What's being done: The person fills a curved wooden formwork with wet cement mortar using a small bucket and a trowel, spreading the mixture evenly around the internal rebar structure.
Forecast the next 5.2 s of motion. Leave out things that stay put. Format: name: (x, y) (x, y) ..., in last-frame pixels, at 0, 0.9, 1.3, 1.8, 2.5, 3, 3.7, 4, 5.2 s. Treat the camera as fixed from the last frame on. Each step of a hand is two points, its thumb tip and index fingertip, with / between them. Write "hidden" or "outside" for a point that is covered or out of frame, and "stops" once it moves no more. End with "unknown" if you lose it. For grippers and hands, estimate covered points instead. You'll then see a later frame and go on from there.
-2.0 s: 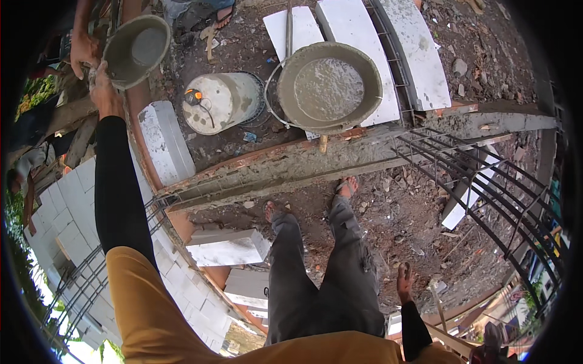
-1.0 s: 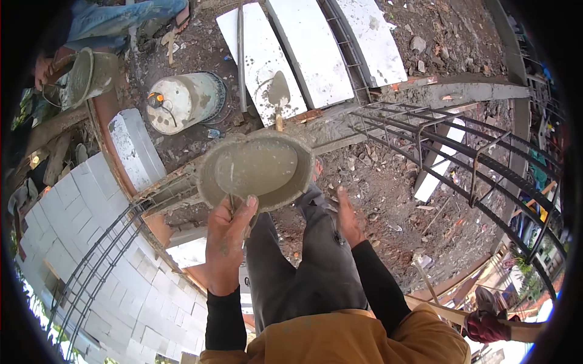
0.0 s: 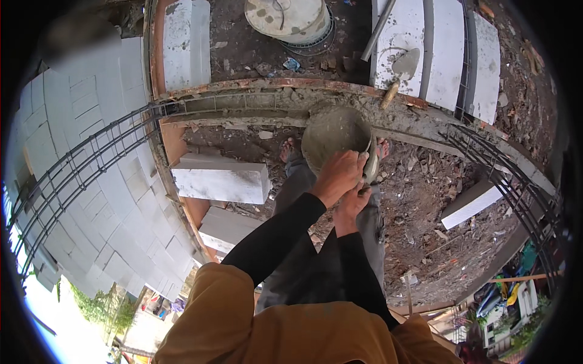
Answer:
mortar-coated small bucket: (339, 144) (293, 133) (230, 129) (210, 128) (220, 106) (153, 130) (243, 120) (294, 111) (287, 117)
wooden-handled trowel: (401, 71) (401, 71) (401, 71) (401, 71) (401, 71) (401, 71) (401, 71) (401, 71) (404, 103)
left hand: (370, 157)/(358, 164) (290, 127)/(284, 141) (193, 116)/(195, 129) (193, 120)/(187, 118) (168, 112)/(159, 108) (155, 161)/(147, 160) (203, 165)/(209, 160) (238, 131)/(238, 135) (252, 176)/(267, 160)
right hand: (364, 180)/(361, 178) (296, 155)/(298, 153) (204, 135)/(210, 130) (198, 133)/(202, 127) (246, 102)/(239, 107) (124, 114)/(143, 99) (218, 97)/(235, 80) (325, 91)/(342, 87) (415, 134)/(420, 134)

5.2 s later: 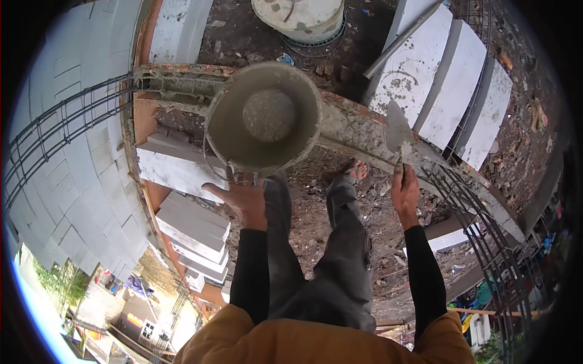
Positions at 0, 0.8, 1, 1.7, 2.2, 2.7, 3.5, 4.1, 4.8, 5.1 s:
mortar-coated small bucket: (264, 118) (236, 127) (192, 149) (192, 231) (211, 240) (217, 238) (207, 230) (200, 220) (188, 199) (199, 201)
wooden-handled trowel: (399, 138) (273, 156) (231, 149) (221, 81) (156, 52) (160, 53) (202, 102) (248, 112) (315, 150) (327, 133)
left hand: (212, 180)/(232, 163) (218, 141)/(219, 138) (158, 181)/(171, 176) (186, 264)/(179, 263) (203, 275)/(210, 271) (221, 272)/(217, 270) (208, 268)/(203, 263) (200, 263)/(191, 255) (184, 249)/(171, 237) (187, 249)/(171, 239)
right hand: (399, 169)/(403, 170) (310, 158)/(316, 152) (287, 167)/(295, 157) (232, 104)/(234, 102) (166, 63)/(174, 52) (173, 55)/(175, 45) (231, 78)/(224, 81) (277, 135)/(284, 124) (324, 164)/(324, 169) (332, 150)/(333, 155)

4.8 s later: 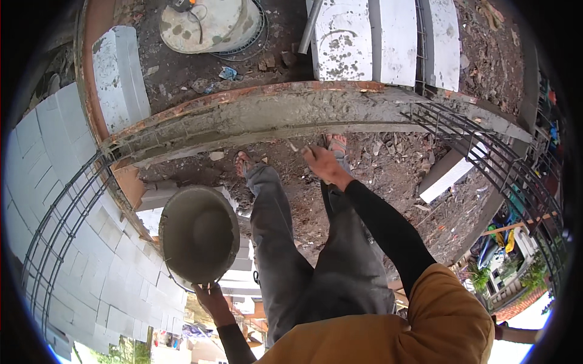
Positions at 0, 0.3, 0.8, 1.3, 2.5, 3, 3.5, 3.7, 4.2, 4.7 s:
mortar-coated small bucket: (199, 236) (210, 234) (211, 238) (203, 252) (217, 241) (219, 230) (213, 238) (210, 233) (192, 236) (126, 162)
wooden-handled trowel: (290, 142) (293, 121) (386, 124) (247, 124) (291, 118) (385, 136) (290, 119) (314, 112) (254, 122) (303, 127)
left hand: (213, 282)/(198, 275) (215, 281)/(198, 278) (218, 283)/(207, 278) (224, 294)/(213, 287) (228, 292)/(212, 282) (220, 279)/(215, 273) (220, 288)/(218, 283) (222, 282)/(217, 274) (214, 276)/(213, 274) (120, 212)/(120, 202)
right hand: (307, 150)/(310, 155) (309, 134)/(314, 138) (377, 139)/(375, 144) (231, 145)/(239, 144) (314, 133)/(319, 138) (383, 150)/(381, 153) (280, 140)/(286, 141) (291, 133)/(296, 131) (257, 144)/(265, 138) (317, 145)/(323, 138)

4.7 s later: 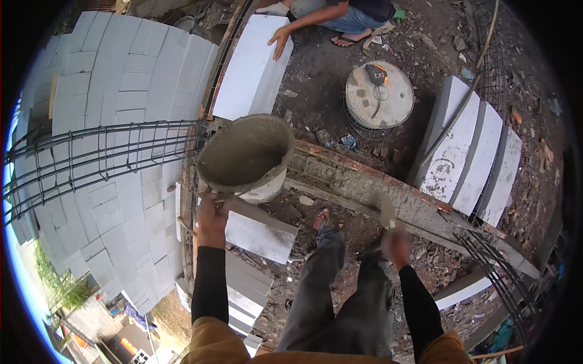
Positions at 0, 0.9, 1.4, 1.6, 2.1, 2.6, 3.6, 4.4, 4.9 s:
mortar-coated small bucket: (247, 157) (227, 59) (227, 59) (227, 59) (227, 59) (227, 59) hidden hidden hidden
wooden-handled trowel: (388, 216) (396, 231) (436, 240) (441, 240) (447, 228) (443, 231) (400, 214) (395, 201) (375, 113)
left hand: (213, 193)/(216, 184) (268, 268)/(261, 265) (251, 358)/(245, 354) (250, 354)/(244, 350) outside/(242, 362) outside outside/(284, 363) outside (319, 363)/(316, 360)
right hand: (392, 233)/(397, 229) (397, 249)/(400, 250) (439, 250)/(440, 254) (439, 252)/(434, 257) (444, 236)/(439, 232) (433, 237)/(426, 235) (400, 229)/(393, 233) (394, 223)/(400, 218) (389, 136)/(393, 127)

